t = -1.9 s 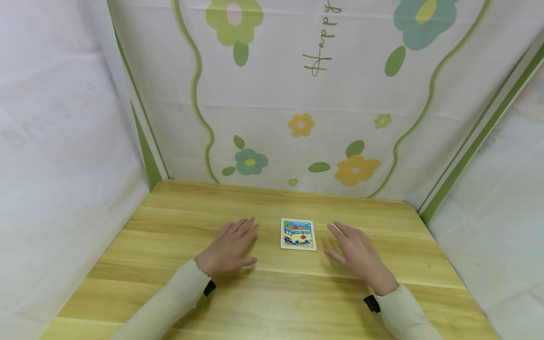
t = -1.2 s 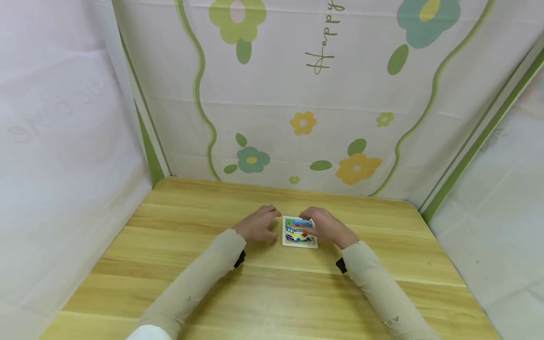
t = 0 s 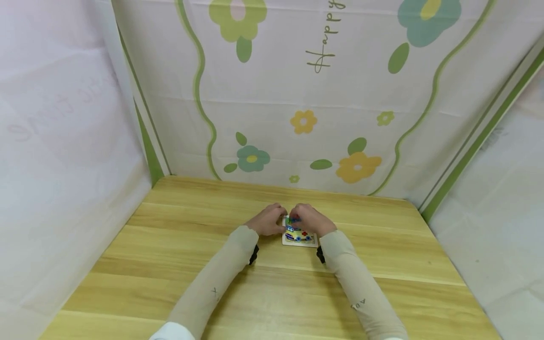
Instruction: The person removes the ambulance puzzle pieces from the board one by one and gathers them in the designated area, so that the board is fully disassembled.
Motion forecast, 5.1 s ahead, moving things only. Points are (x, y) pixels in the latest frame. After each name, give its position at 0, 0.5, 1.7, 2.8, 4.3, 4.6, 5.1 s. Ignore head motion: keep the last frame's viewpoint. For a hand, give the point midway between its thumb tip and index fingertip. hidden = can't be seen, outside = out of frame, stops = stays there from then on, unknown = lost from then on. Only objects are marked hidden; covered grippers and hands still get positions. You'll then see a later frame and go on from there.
green puzzle piece: (288, 221) (290, 221) (290, 221) (289, 220) (327, 224) stops
right hand: (290, 226) (290, 226) (294, 223) (291, 220) (332, 220) stops

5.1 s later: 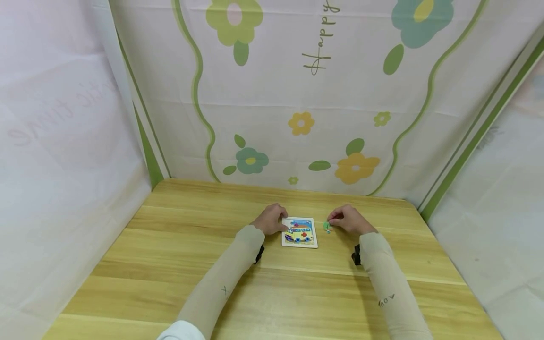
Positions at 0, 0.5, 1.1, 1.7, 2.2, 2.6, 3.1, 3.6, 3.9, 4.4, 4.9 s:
right hand: (330, 223) (324, 221) (303, 225) (302, 227) (303, 227) (302, 226) (303, 227) (303, 225) (303, 224) (303, 222) (310, 221)

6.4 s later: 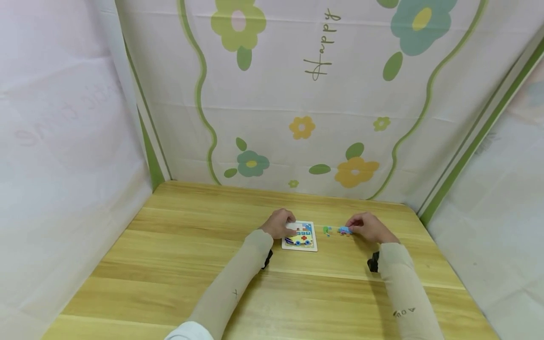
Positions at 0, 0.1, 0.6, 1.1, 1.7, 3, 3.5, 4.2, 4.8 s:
blue corner puzzle piece: (308, 227) (308, 227) (308, 227) (308, 227) (308, 227) (307, 228) (307, 228) (308, 227) (321, 224)
right hand: (350, 230) (350, 230) (347, 229) (326, 227) (310, 230) (310, 231) (310, 231) (312, 224) (322, 221)

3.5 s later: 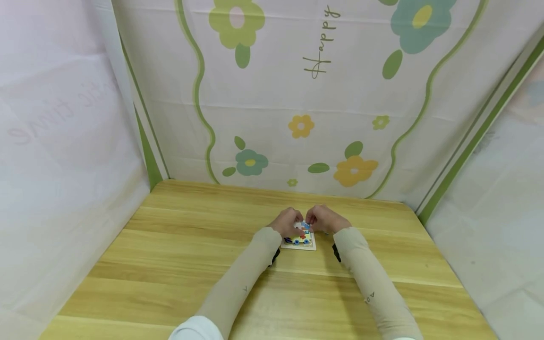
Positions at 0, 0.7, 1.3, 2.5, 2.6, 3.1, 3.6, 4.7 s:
blue corner puzzle piece: (306, 227) (307, 226) (320, 224) (359, 232) stops
left hand: (303, 229) (304, 230) (304, 230) (304, 230) (304, 229) (304, 230) (302, 224) (288, 232)
right hand: (309, 230) (311, 223) (321, 220) (362, 230) (361, 231) (361, 230) (354, 228) (291, 235)

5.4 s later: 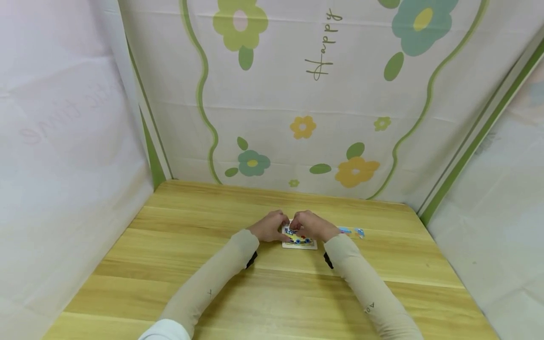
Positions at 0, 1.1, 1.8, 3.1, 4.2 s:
blue and white puzzle piece: (290, 231) (290, 231) (305, 228) (332, 242) (330, 244)
right hand: (293, 235) (293, 230) (309, 227) (336, 241) (329, 235)

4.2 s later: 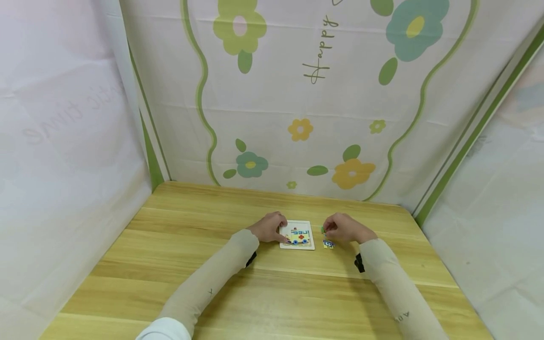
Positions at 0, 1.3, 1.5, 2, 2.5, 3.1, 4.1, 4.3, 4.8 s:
yellow and blue puzzle piece: (295, 233) (295, 233) (295, 232) (296, 232) (297, 234) (303, 232) (347, 244) stops
right hand: (326, 235) (297, 234) (297, 233) (299, 231) (298, 228) (304, 226) (350, 238) (351, 239) (346, 240)

